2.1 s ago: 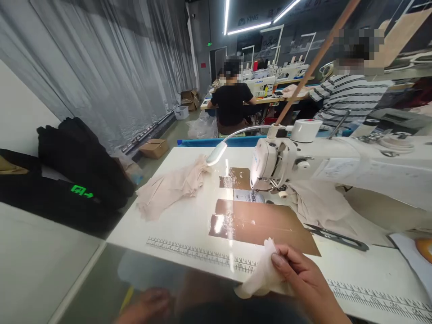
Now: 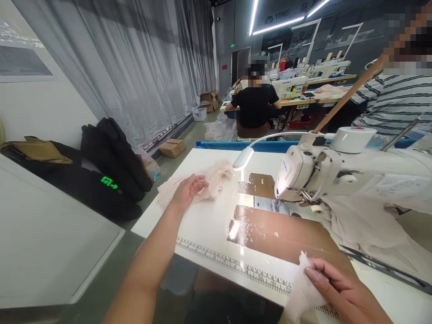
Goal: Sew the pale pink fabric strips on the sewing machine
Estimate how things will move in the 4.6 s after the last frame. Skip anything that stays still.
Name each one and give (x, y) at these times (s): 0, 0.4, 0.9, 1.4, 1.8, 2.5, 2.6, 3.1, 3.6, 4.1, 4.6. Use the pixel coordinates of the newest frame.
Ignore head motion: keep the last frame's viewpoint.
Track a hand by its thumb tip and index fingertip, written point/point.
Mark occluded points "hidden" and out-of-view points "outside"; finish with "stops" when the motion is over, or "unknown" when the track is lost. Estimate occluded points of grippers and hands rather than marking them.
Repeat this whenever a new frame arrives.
pale pink fabric strip: hidden (298, 302) (280, 306) (254, 275) (247, 254) (242, 222) (244, 224) (274, 253) (278, 265) (268, 274) (277, 276)
left hand: (196, 175)/(205, 179) (213, 197)/(213, 187) (256, 269)/(262, 236) (257, 254)/(252, 252) (252, 231)/(244, 232) (257, 202)/(252, 204) (260, 218)/(258, 218) (263, 275)/(274, 265) (271, 300)/(285, 289) (281, 240)/(287, 228) (274, 229)/(279, 223)

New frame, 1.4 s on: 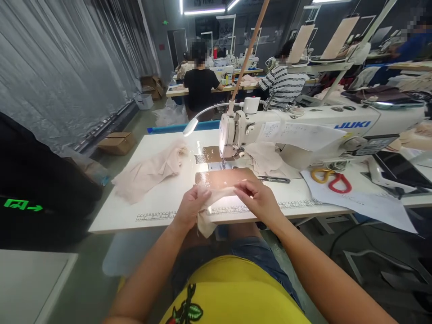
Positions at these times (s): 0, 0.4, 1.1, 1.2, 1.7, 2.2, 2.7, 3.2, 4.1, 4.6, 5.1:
pale pink fabric strip: (211, 205) (204, 194) (200, 180) (202, 180) (224, 193) (226, 198) (222, 207) (227, 205) (236, 198) stops
left hand: (211, 191)/(209, 194) (205, 178)/(201, 182) (207, 162)/(205, 165) (210, 170)/(210, 172) (219, 208)/(224, 200) (224, 217)/(231, 208) (227, 184)/(230, 176) (221, 178)/(225, 174) (223, 173)/(222, 167) stops
right hand: (236, 190)/(234, 192) (238, 187)/(244, 198) (247, 176)/(243, 178) (250, 174)/(243, 175) (257, 176)/(247, 172) (239, 198)/(228, 195) (244, 200)/(232, 198) (245, 199)/(235, 199) (229, 176)/(227, 178) stops

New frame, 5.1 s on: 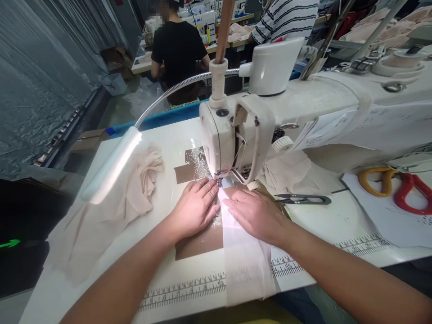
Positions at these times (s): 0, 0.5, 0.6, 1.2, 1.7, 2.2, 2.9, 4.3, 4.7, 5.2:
pale pink fabric strip: (245, 254) (246, 249) (246, 251) (247, 250) (246, 250) (246, 249) (244, 256) (237, 243) stops
left hand: (218, 205)/(220, 188) (226, 224)/(222, 227) (228, 233)/(222, 238) (217, 204)/(219, 210) (218, 202)/(219, 206) (230, 240)/(224, 242) outside (220, 207)/(221, 210) stops
right hand: (232, 206)/(227, 207) (238, 198)/(236, 205) (239, 199)/(239, 208) (235, 197)/(235, 203) (233, 199)/(230, 202) (232, 204)/(226, 201) (232, 208)/(228, 206) (235, 199)/(231, 204) stops

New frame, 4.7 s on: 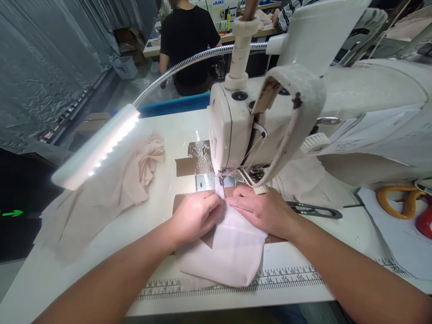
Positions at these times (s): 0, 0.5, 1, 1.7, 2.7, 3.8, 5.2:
pale pink fabric strip: (232, 247) (233, 246) (232, 247) (219, 238) (217, 238) (218, 254) (213, 252)
left hand: (219, 206)/(221, 210) (220, 206)/(221, 210) (220, 209)/(225, 198) (218, 207)/(224, 195) (215, 213)/(220, 202) (208, 194)/(208, 195) (209, 200)/(201, 199)
right hand: (236, 202)/(227, 206) (238, 202)/(231, 207) (240, 202)/(235, 207) (239, 200)/(229, 200) (237, 201)/(227, 202) (230, 208)/(235, 217) (223, 216)/(231, 224)

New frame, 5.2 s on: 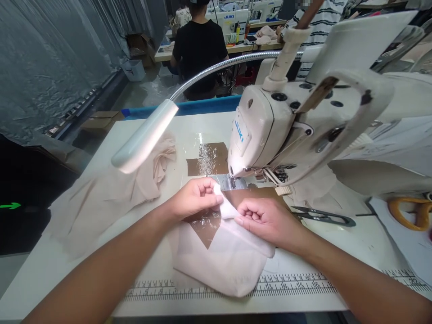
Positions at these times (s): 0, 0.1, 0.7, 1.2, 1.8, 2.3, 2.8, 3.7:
pale pink fabric strip: (229, 252) (229, 251) (229, 250) (229, 247) (227, 235) (227, 236) (236, 248) (237, 244)
left hand: (226, 199)/(216, 198) (225, 194)/(216, 195) (224, 193)/(222, 194) (223, 191)/(218, 194) (221, 206)/(215, 216) (219, 209)/(218, 221) (223, 189)/(221, 195) (224, 193)/(226, 186)
right hand: (238, 217)/(246, 226) (238, 216)/(247, 224) (239, 215)/(241, 217) (243, 214)/(248, 221) (261, 204)/(264, 218) (257, 202)/(252, 207) (241, 217)/(247, 228) (247, 206)/(251, 214)

